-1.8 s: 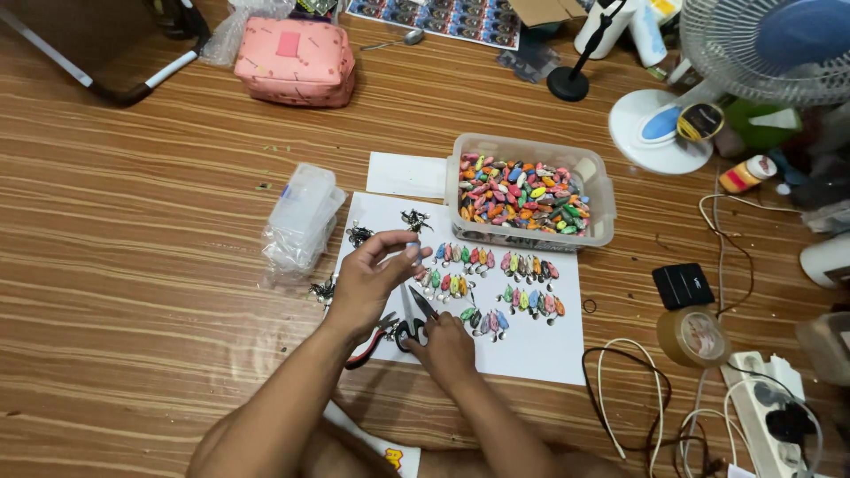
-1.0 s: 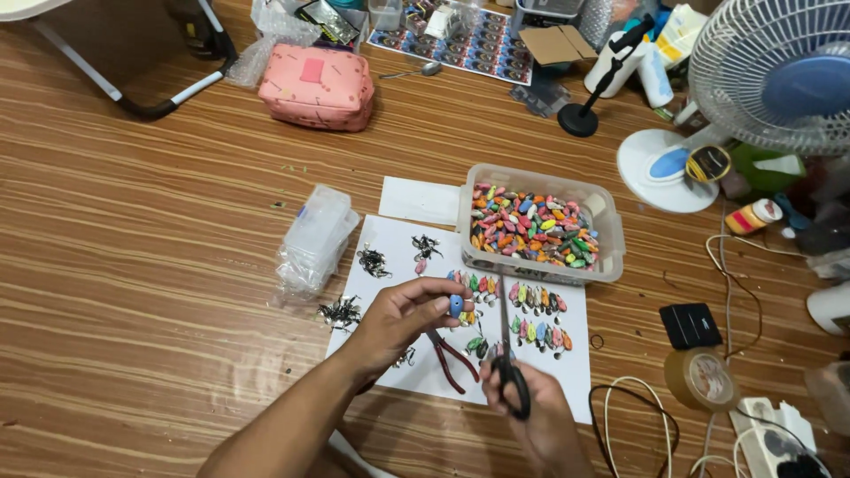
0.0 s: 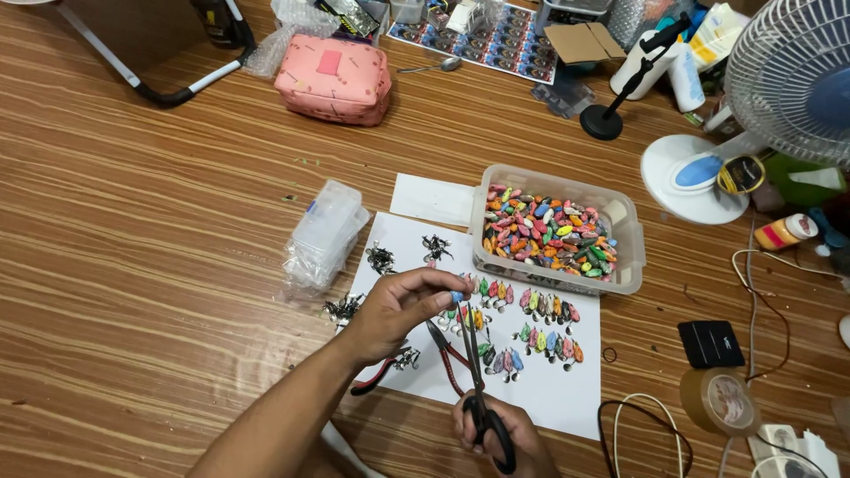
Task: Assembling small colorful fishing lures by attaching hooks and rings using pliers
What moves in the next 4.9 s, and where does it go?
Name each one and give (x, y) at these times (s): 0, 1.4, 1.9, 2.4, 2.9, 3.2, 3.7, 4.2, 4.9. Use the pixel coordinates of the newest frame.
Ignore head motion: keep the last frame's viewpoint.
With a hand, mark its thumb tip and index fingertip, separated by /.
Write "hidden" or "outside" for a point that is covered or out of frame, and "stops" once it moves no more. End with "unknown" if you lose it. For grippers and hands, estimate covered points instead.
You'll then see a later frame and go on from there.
black-handled scissors: (478, 390) (513, 385) (497, 372) (500, 372) (498, 377) (497, 379) (494, 379) stops
blue lure body: (457, 296) (450, 300) (478, 341) (480, 341) (478, 347) stops
left hand: (447, 304)/(463, 291) (449, 301)/(452, 287) (467, 353)/(470, 334) (466, 353)/(457, 325) (464, 359)/(456, 332) (462, 360)/(450, 335) (462, 361)/(443, 337) stops
right hand: (484, 432)/(472, 439) (494, 431)/(510, 416) (496, 412)/(522, 389) (501, 416)/(522, 391) (501, 421)/(520, 392) (498, 423)/(518, 398) (496, 424)/(518, 394) (496, 417)/(520, 396) (486, 416)/(517, 403)

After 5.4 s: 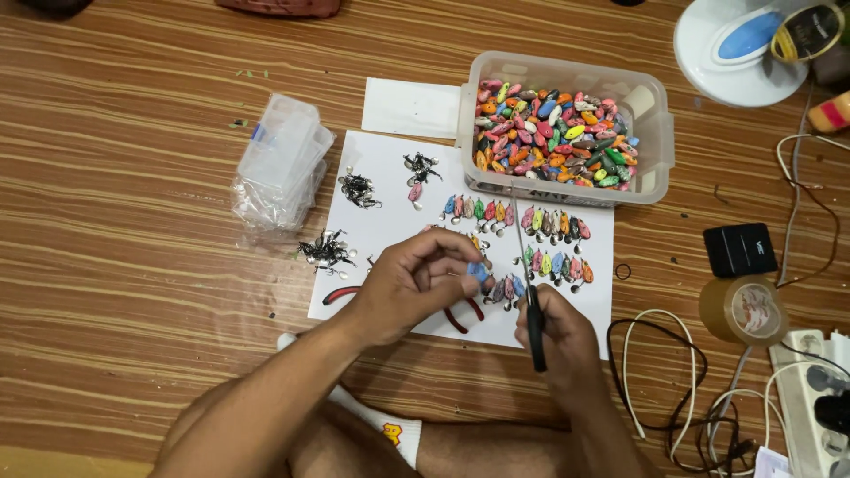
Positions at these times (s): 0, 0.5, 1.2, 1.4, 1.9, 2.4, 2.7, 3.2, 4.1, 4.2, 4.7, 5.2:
black-handled scissors: (530, 289) (560, 280) (551, 272) (552, 277) (506, 335) (484, 324) (483, 322) (485, 323) (488, 332) (485, 331) stops
blue lure body: (477, 272) (493, 278) (502, 286) (503, 285) (467, 236) (451, 222) (454, 222) (455, 224) (454, 249) (455, 252) (447, 244) (445, 245)
left hand: (470, 290)/(476, 259) (483, 295)/(489, 257) (497, 303)/(507, 282) (497, 302)/(505, 288) (457, 254)/(471, 223) (443, 236)/(459, 210) (446, 238)/(462, 214) (446, 242)/(458, 215) (451, 247)/(454, 231) (451, 250)/(452, 235) (443, 240)/(444, 225) (443, 239)/(445, 226)
right hand: (518, 328)/(521, 326) (516, 316)/(537, 279) (509, 291)/(549, 265) (510, 294)/(551, 267) (509, 377)/(492, 379) (492, 369)/(475, 372) (488, 369)/(476, 369) (490, 377)/(478, 370) (503, 390)/(484, 381) (499, 395)/(482, 383) (495, 386)/(481, 373) (488, 392)/(472, 370)

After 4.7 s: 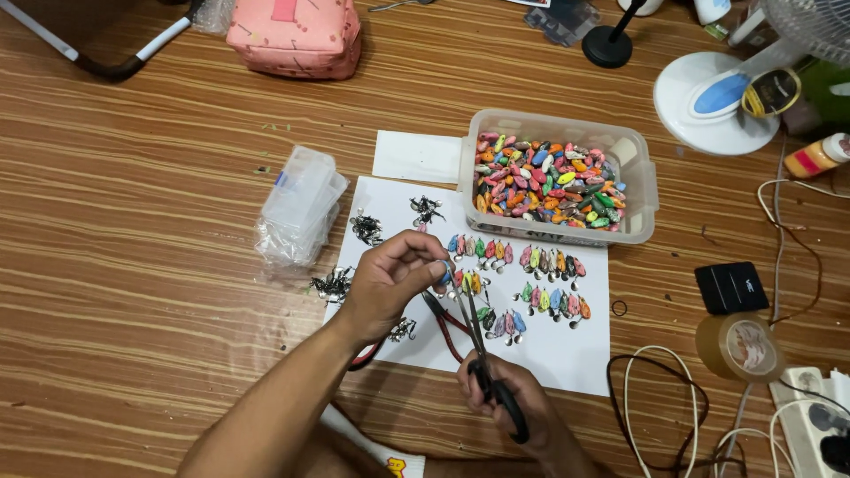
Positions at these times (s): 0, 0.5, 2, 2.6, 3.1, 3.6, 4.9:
black-handled scissors: (481, 356) (477, 358) (493, 346) (503, 343) (490, 326) stops
blue lure body: (445, 276) (443, 277) (459, 274) (472, 301) stops
left hand: (441, 272)/(442, 259) (442, 271)/(443, 260) (461, 293)/(464, 260) (462, 304)/(476, 286) (461, 316)/(466, 295) (461, 317)/(467, 297) (459, 305)/(459, 290)
right hand: (491, 413)/(479, 403) (485, 419)/(470, 400) (500, 397)/(484, 393) (488, 394)/(498, 376) (488, 366)/(519, 333) (491, 375)/(516, 343) (480, 362)/(511, 352)

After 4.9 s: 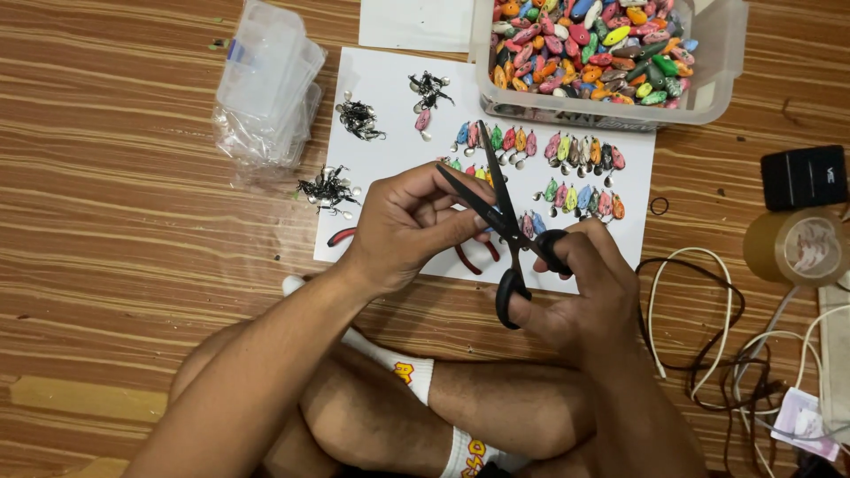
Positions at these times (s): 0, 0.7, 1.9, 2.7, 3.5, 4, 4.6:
black-handled scissors: (514, 238) (515, 234) (510, 229) (511, 237) (490, 199) (455, 184) (396, 229)
blue lure body: (489, 212) (492, 214) (493, 217) (491, 228) (488, 195) (483, 195) (446, 145)
left hand: (479, 217)/(480, 197) (477, 214)/(486, 196) (479, 229)/(482, 204) (481, 223)/(482, 198) (484, 221)/(494, 177) (473, 217)/(487, 184) (446, 183)/(450, 157)
right hand: (502, 280)/(542, 270) (511, 276)/(552, 264) (516, 284)/(556, 257) (512, 285)/(552, 266) (514, 242)/(533, 240) (489, 230)/(509, 238) (398, 250)/(424, 238)

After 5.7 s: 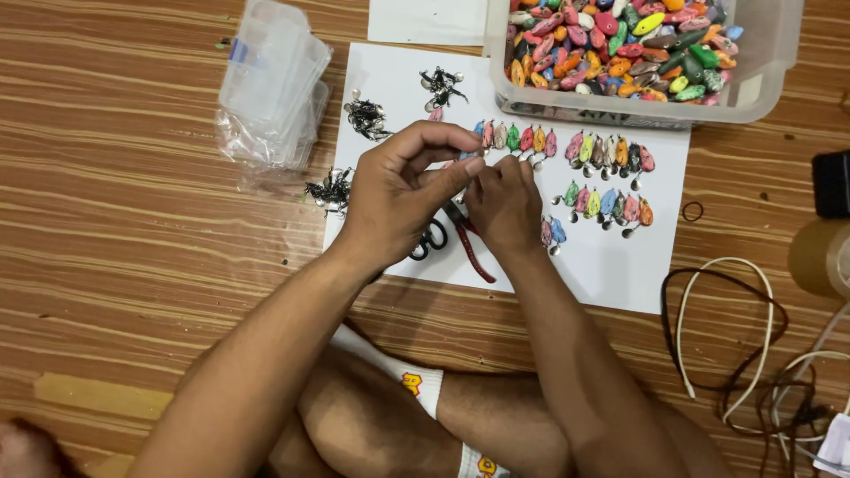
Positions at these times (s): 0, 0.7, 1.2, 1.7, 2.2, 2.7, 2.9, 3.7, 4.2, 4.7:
blue lure body: (469, 155) (493, 167) (528, 156) (506, 130) (523, 153) (523, 151) (526, 153) (527, 156) (521, 175) (513, 152)
thin metal needle: hidden (551, 148) (569, 169) (531, 174) (535, 179) (533, 177) (534, 178) (536, 178) (529, 190) (516, 182)
left hand: (473, 174)/(472, 148) (484, 159)/(494, 130) (511, 147)/(533, 121) (483, 117)/(509, 96) (503, 138)/(528, 121) (502, 136)/(527, 119) (505, 139)/(530, 121) (508, 144)/(530, 125) (508, 160)/(527, 150) (493, 136)/(523, 122)
right hand: (476, 180)/(482, 177) (563, 159)/(558, 152) (575, 180)/(584, 173) (543, 199)/(545, 179) (537, 190)/(540, 173) (537, 189)/(537, 174) (536, 186)/(536, 172) (539, 189)/(538, 175) (530, 197)/(526, 190) (520, 202)/(521, 191)

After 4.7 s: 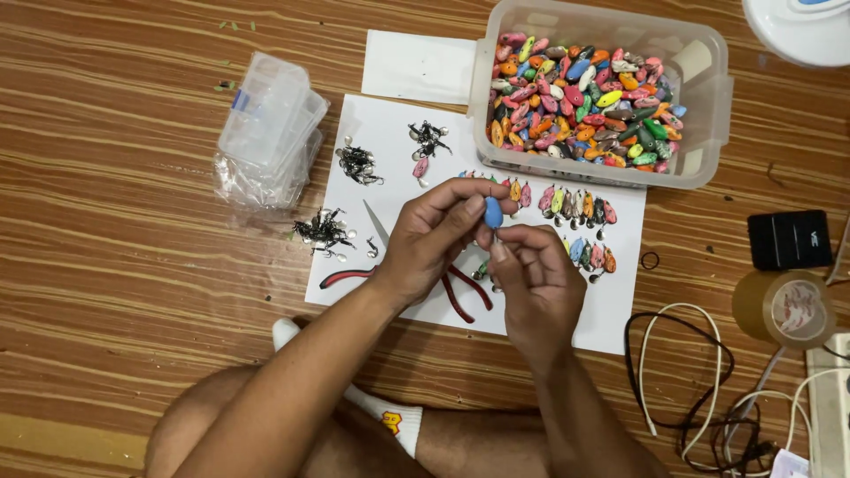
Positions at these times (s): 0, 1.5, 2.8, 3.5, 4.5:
blue lure body: (493, 212) (501, 221) (506, 237) (508, 238) (522, 235)
thin metal needle: (495, 235) (512, 226) (523, 243) (525, 223) (534, 199)
left hand: (477, 199)/(502, 187) (508, 229)/(516, 208) (506, 244)/(516, 222) (517, 246)/(520, 227) (519, 239)/(513, 225)
right hand: (498, 253)/(499, 243) (521, 233)/(517, 217) (523, 249)/(527, 219) (528, 238)/(529, 231) (536, 241)/(529, 233)

